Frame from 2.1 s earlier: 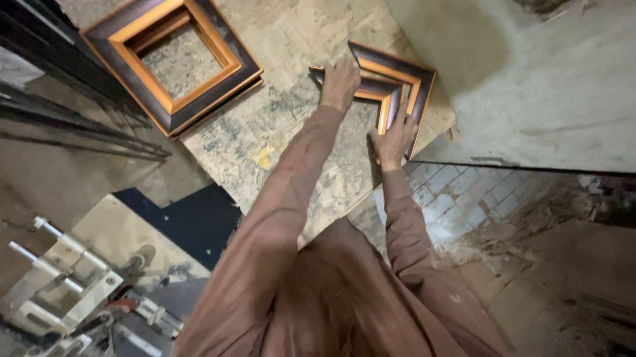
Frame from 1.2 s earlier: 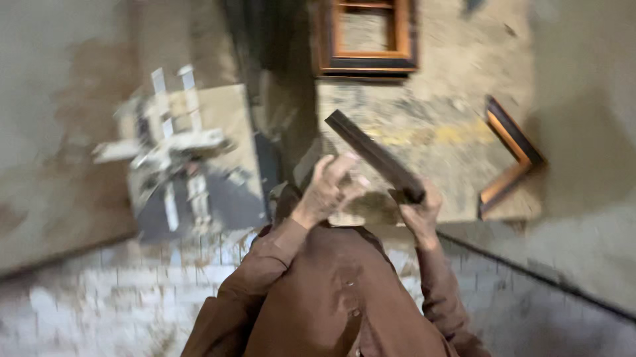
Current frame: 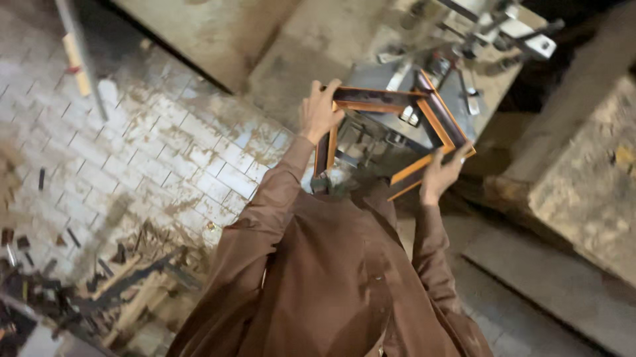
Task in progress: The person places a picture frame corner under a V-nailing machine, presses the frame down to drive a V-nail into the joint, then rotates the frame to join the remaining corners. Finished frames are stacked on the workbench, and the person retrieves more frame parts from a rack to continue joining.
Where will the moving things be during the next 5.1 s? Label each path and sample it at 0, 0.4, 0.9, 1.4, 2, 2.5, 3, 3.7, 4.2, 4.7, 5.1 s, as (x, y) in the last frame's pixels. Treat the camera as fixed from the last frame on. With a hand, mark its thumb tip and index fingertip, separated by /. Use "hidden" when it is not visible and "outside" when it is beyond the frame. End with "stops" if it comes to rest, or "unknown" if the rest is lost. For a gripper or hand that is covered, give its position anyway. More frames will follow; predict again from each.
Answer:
L-shaped black and orange frame half: (348, 98) (365, 85) (382, 81) (377, 86) (362, 101) (360, 103) (357, 107) (355, 107) (365, 94) (374, 90) (375, 90)
L-shaped black and orange frame half: (452, 147) (449, 157) (461, 134) (462, 136) (450, 152) (450, 156) (449, 155) (449, 156) (455, 145) (460, 138) (460, 139)
left hand: (342, 109)/(339, 79) (374, 92)/(359, 63) (393, 84)/(384, 58) (415, 81)/(419, 47) (399, 98)/(403, 67) (397, 100)/(401, 70) (391, 106)/(395, 78) (390, 107)/(395, 78) (403, 92)/(405, 63) (397, 83)/(385, 56) (400, 81)/(378, 70)
right hand: (439, 148)/(473, 141) (438, 149)/(467, 157) (449, 123)/(481, 122) (438, 97)/(469, 77) (428, 113)/(455, 99) (427, 118)/(451, 106) (423, 122)/(448, 109) (423, 124)/(447, 109) (431, 106)/(457, 94) (435, 97)/(461, 87) (435, 94)/(462, 85)

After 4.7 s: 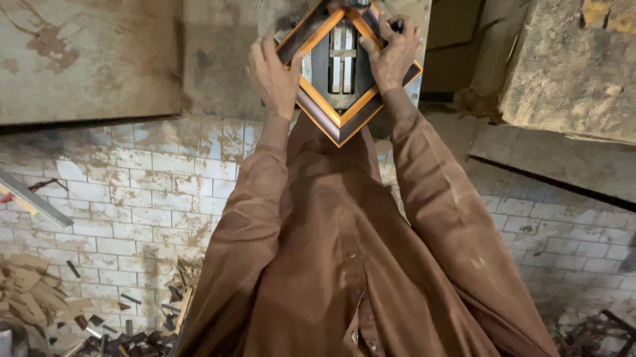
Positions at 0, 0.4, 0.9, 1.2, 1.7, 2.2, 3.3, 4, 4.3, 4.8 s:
L-shaped black and orange frame half: (289, 69) (290, 70) (288, 72) (289, 73) (290, 68) (310, 160) (394, 76) (402, 83) (403, 91) (402, 90)
L-shaped black and orange frame half: (403, 70) (405, 72) (404, 76) (406, 76) (406, 73) (354, 46) (288, 67) (282, 78) (283, 85) (282, 88)
left hand: (309, 49)/(279, 27) (310, 46)/(281, 46) (309, 55)/(281, 56) (311, 53)/(280, 54) (310, 66)/(277, 50) (318, 160)/(299, 135) (317, 43)/(317, 15) (325, 50)/(309, 18) (324, 60)/(309, 31) (322, 64)/(310, 34)
right hand: (359, 38)/(380, 13) (357, 36)/(381, 10) (358, 43)/(379, 21) (359, 45)/(380, 22) (358, 40)/(382, 12) (347, 89)/(377, 57) (374, 49)/(393, 26) (359, 50)/(383, 23) (361, 60)/(384, 38) (362, 64)/(382, 45)

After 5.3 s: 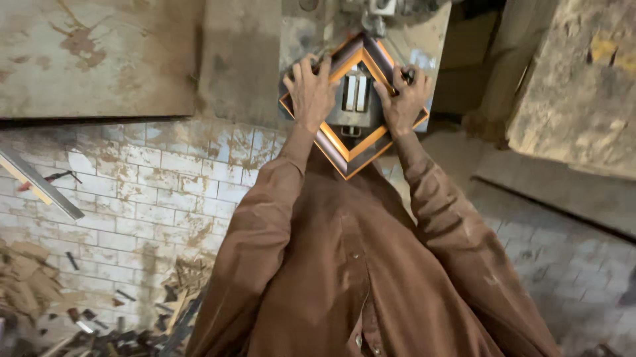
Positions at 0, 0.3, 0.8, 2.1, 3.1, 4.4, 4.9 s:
L-shaped black and orange frame half: (411, 114) (413, 107) (410, 98) (415, 96) (413, 95) outside outside
L-shaped black and orange frame half: (298, 102) (309, 90) (304, 87) (307, 86) (302, 87) outside outside
left hand: (336, 82)/(328, 57) (336, 57)/(319, 41) (337, 68)/(327, 35) (329, 71)/(301, 64) (323, 75)/(296, 66) outside outside
right hand: (377, 86)/(396, 69) (377, 75)/(396, 64) (374, 66)/(395, 54) (374, 64)/(396, 46) (368, 65)/(391, 44) outside outside

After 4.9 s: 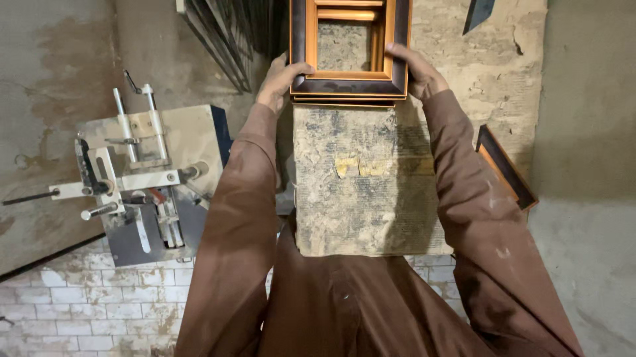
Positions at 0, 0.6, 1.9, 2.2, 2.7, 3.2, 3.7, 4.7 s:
L-shaped black and orange frame half: (399, 45) (406, 120) (354, 209) (226, 258) (128, 281) (84, 206) (31, 90) outside
L-shaped black and orange frame half: (300, 45) (288, 110) (238, 253) (146, 338) (77, 352) outside outside outside
stack of square picture frames: (349, 55) (354, 93) (290, 212) (179, 285) (105, 315) (36, 225) outside outside
left hand: (313, 65)/(307, 52) (306, 133)/(298, 108) (260, 272)/(248, 249) (179, 343)/(173, 327) outside/(95, 338) outside/(13, 240) outside outside
right hand: (385, 44)/(381, 44) (377, 153)/(398, 102) (356, 243)/(344, 214) (235, 307)/(210, 250) (133, 321)/(121, 277) (63, 240)/(79, 192) outside/(37, 79) outside

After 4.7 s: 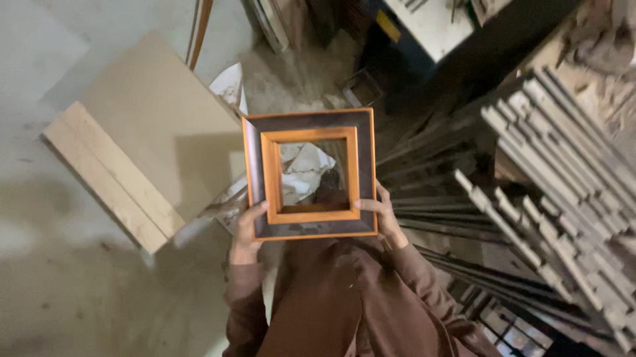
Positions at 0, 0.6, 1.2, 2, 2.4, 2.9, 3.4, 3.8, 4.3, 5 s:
L-shaped black and orange frame half: (366, 174) outside outside outside outside outside outside outside stops
L-shaped black and orange frame half: (255, 178) outside outside outside stops
stack of square picture frames: (310, 177) outside outside outside outside outside outside outside outside outside
left hand: (267, 205)/(268, 186) (246, 7)/(252, 4) outside outside outside outside outside outside outside outside/(324, 11)
right hand: (359, 203)/(357, 178) (326, 16)/(334, 7) outside outside outside/(408, 2) outside/(410, 7) outside/(413, 9) outside/(397, 13) outside (317, 103)/(329, 113)

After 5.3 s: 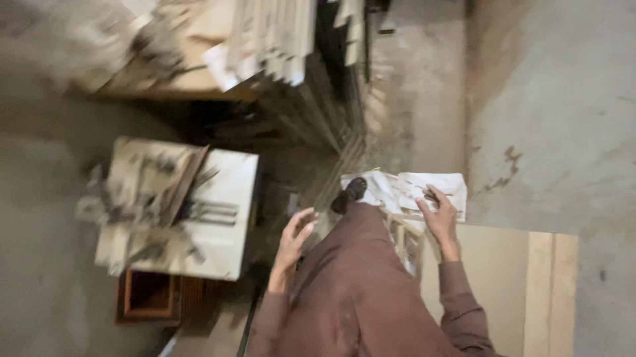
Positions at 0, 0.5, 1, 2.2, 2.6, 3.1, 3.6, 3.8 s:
left hand: (312, 225)/(313, 211) (453, 105)/(456, 94) (469, 33)/(470, 27) outside outside outside outside outside
right hand: (418, 201)/(429, 186) (460, 185)/(473, 177) (508, 83)/(517, 77) outside outside outside outside outside

